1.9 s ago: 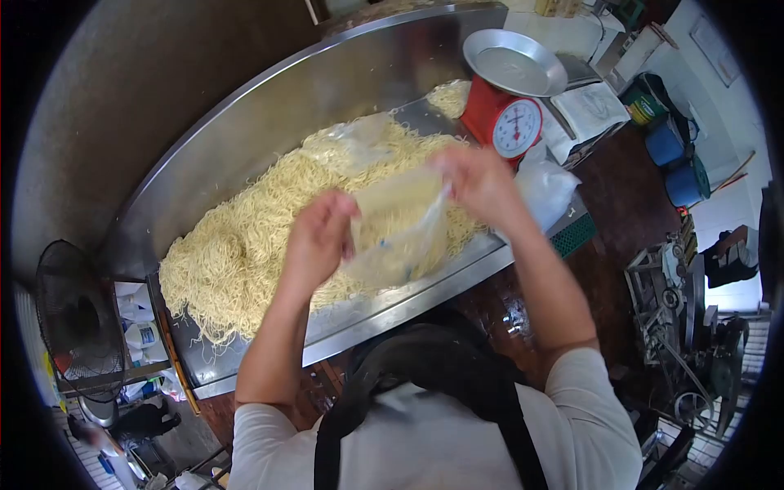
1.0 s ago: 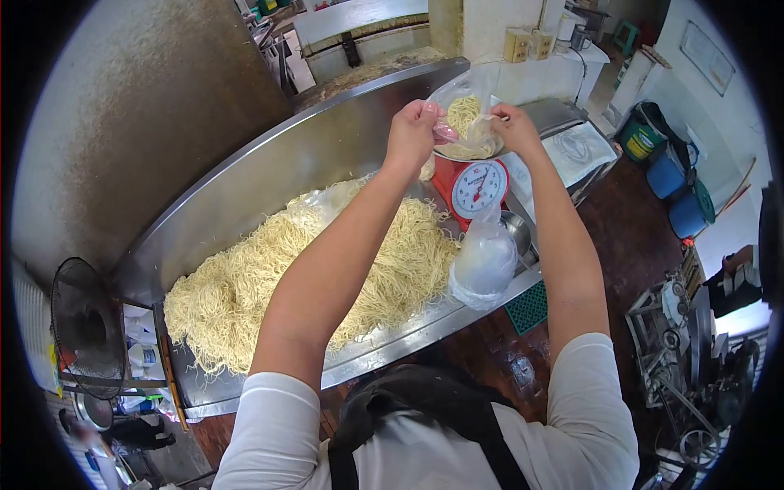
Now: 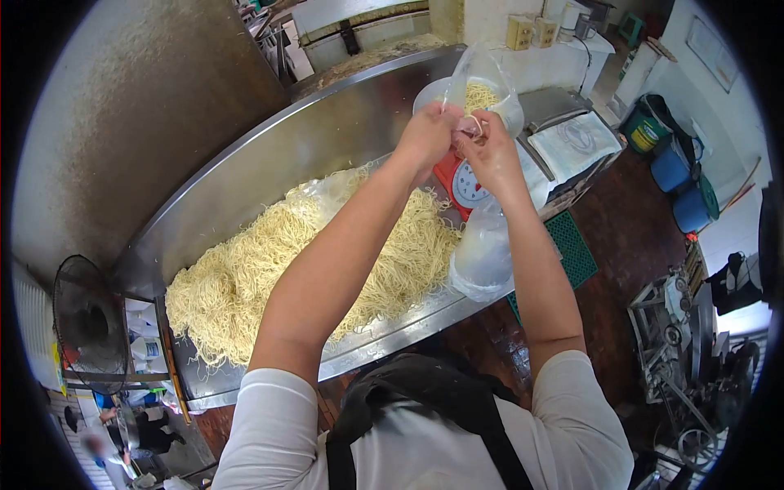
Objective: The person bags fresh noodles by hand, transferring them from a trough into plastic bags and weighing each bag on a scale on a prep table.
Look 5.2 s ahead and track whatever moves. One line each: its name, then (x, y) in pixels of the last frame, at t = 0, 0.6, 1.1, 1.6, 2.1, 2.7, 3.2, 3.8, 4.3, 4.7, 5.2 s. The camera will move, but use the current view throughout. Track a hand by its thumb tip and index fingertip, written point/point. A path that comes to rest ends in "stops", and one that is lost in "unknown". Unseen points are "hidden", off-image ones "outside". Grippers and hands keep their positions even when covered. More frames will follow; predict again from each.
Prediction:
clear plastic bag of noodles: (479, 98) (470, 109) (472, 106) (475, 107) (442, 123) (323, 344) (323, 344) (327, 338) (321, 344) (266, 312) (304, 326)
left hand: (453, 108)/(460, 112) (434, 107)/(437, 113) (440, 96)/(434, 103) (459, 82)/(438, 89) (382, 64)/(398, 69) (280, 339)/(285, 338) (303, 332)/(308, 323) (318, 316)/(327, 316) (290, 348)/(291, 340) (242, 317)/(269, 313) (305, 348)/(308, 348)
right hand: (455, 136)/(472, 116) (497, 92)/(493, 75) (503, 84)/(503, 80) (491, 93)/(523, 65) (515, 64)/(512, 52) (374, 329)/(374, 328) (326, 338)/(321, 312) (334, 361)/(328, 323) (320, 324)/(321, 319) (255, 335)/(249, 326) (316, 343)/(315, 344)

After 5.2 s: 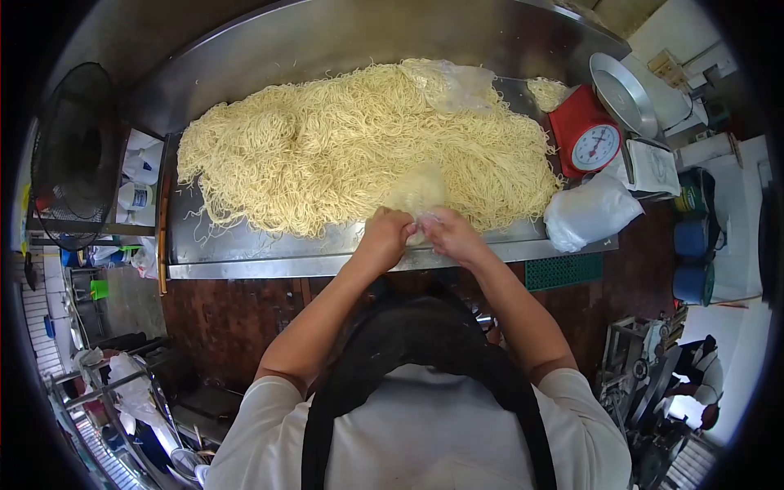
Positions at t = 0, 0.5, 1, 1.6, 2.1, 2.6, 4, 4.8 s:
clear plastic bag of noodles: (418, 202) (414, 232) (422, 240) (423, 235) (358, 271) (319, 461) hidden hidden
clear plastic bag of noodles: (451, 86) (451, 86) (451, 86) (451, 86) (453, 83) (428, 36) (202, 251) (192, 263)
left hand: (411, 228)/(411, 230) (406, 222)/(411, 215) (413, 220)/(414, 213) (424, 226)/(423, 221) (352, 286)/(351, 284) (330, 488)/(334, 481) (175, 264)/(177, 257) (156, 255)/(155, 251)
right hand: (426, 226)/(422, 228) (415, 216)/(417, 199) (419, 226)/(420, 208) (425, 214)/(426, 216) (465, 98)/(474, 83) (418, 13)/(412, 5) (178, 278)/(164, 282) (198, 165)/(199, 148)

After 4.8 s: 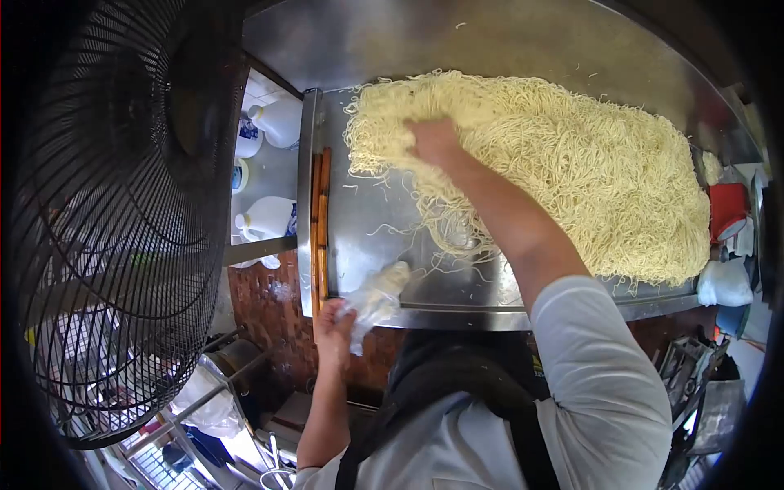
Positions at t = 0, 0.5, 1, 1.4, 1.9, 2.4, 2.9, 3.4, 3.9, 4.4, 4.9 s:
clear plastic bag of noodles: (377, 298) (364, 267) (342, 267) stops
bunch of loose yellow noodles: (423, 129) (469, 222) (478, 217) (491, 227) (505, 229) (502, 246) (493, 244) (494, 233) (489, 237) (495, 247) (489, 253)
left hand: (354, 312)/(348, 303) (391, 235)/(369, 210) (433, 202)/(413, 180) (474, 207)/(469, 205) (496, 242)/(481, 231) (486, 238)/(479, 231) (463, 238)/(455, 224) (446, 240)/(436, 225) (442, 224)/(428, 218) (478, 248)/(466, 235) (454, 241)/(446, 221)
right hand: (411, 157)/(407, 127) (498, 232)/(470, 202) (524, 218)/(534, 181) (528, 231)/(531, 197) (530, 237)/(539, 211) (529, 240)/(533, 225) (529, 243)/(536, 225) (533, 235)/(540, 212) (540, 243)/(540, 216) (520, 242)/(528, 219) (535, 249)/(540, 230)

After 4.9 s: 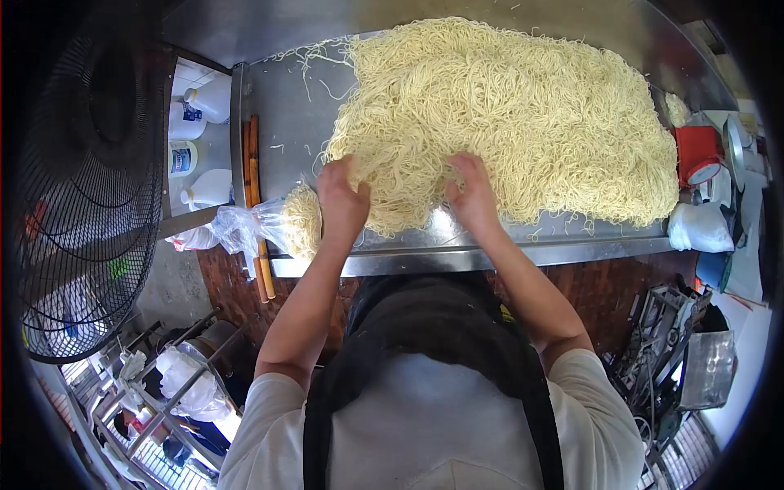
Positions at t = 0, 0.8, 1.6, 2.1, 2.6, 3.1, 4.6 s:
left hand: (361, 179)/(351, 160) (405, 201)/(395, 192) (416, 198)/(412, 202) (405, 191)/(402, 195) (367, 183)/(362, 174) (377, 187)/(370, 174) (397, 181)/(392, 176)
right hand: (452, 180)/(453, 159) (410, 198)/(411, 195) (417, 188)/(419, 194) (409, 196)/(414, 193) (447, 182)/(444, 178) (422, 165)/(422, 153) (418, 184)/(427, 161)

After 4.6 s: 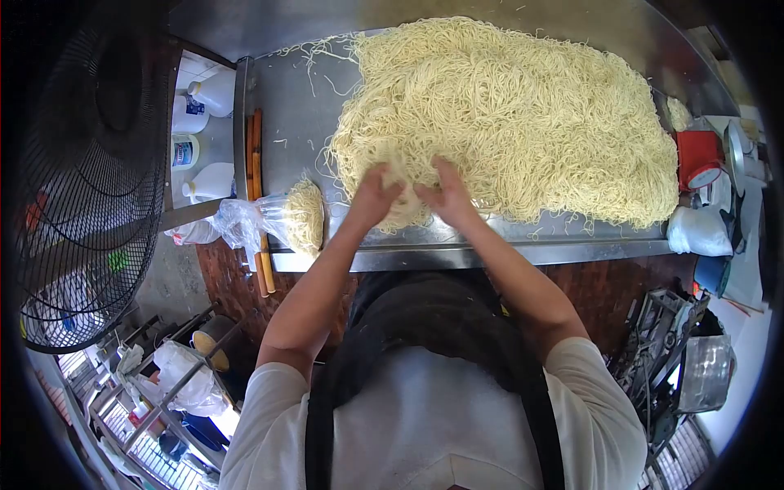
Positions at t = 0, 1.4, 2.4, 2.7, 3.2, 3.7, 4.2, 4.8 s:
bunch of loose yellow noodles: (407, 181) (403, 173) (421, 199) (420, 172) (390, 178) (395, 163) (404, 188) (396, 187)
left hand: (401, 178)/(395, 172) (384, 182)/(364, 156) (416, 195)/(411, 194) (406, 185)/(406, 186) (390, 181)/(382, 175) (393, 155)/(399, 140) (404, 186)/(395, 175) (351, 190)/(350, 182)
right hand: (421, 181)/(431, 158) (429, 171)/(424, 151) (434, 191)/(452, 163) (441, 170)/(447, 141) (401, 199)/(397, 177) (401, 188)/(407, 167) (410, 180)/(409, 183) (445, 193)/(451, 191)

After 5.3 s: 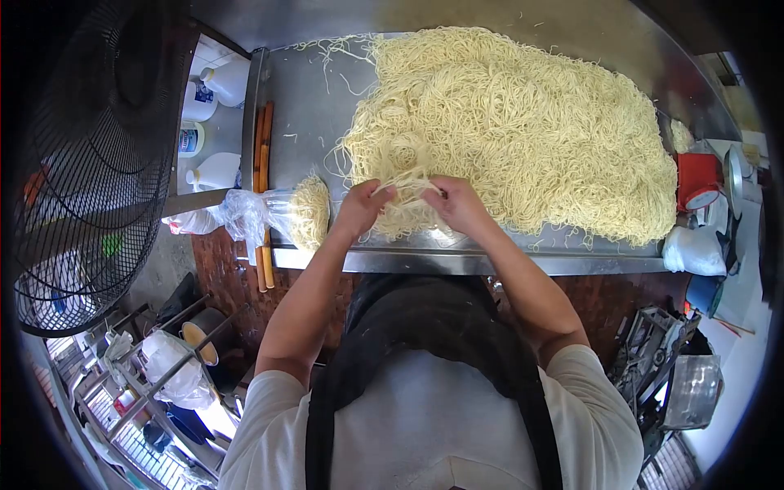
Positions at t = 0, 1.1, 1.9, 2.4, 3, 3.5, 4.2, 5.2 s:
bunch of loose yellow noodles: (404, 187) (411, 188) (400, 173) (404, 179) (431, 155) (423, 160) (413, 179) (396, 144)
left hand: (390, 191)/(388, 195) (371, 179)/(371, 179) (371, 164)/(370, 167) (390, 163)/(394, 151) (429, 171)/(428, 143) (424, 155)/(425, 137) (379, 165)/(373, 147) (384, 144)/(380, 114)
right hand: (423, 193)/(426, 190) (457, 172)/(462, 158) (426, 161)/(429, 165) (417, 185)/(418, 147) (436, 176)/(445, 131) (437, 172)/(440, 154) (460, 187)/(467, 169) (417, 168)/(412, 132)

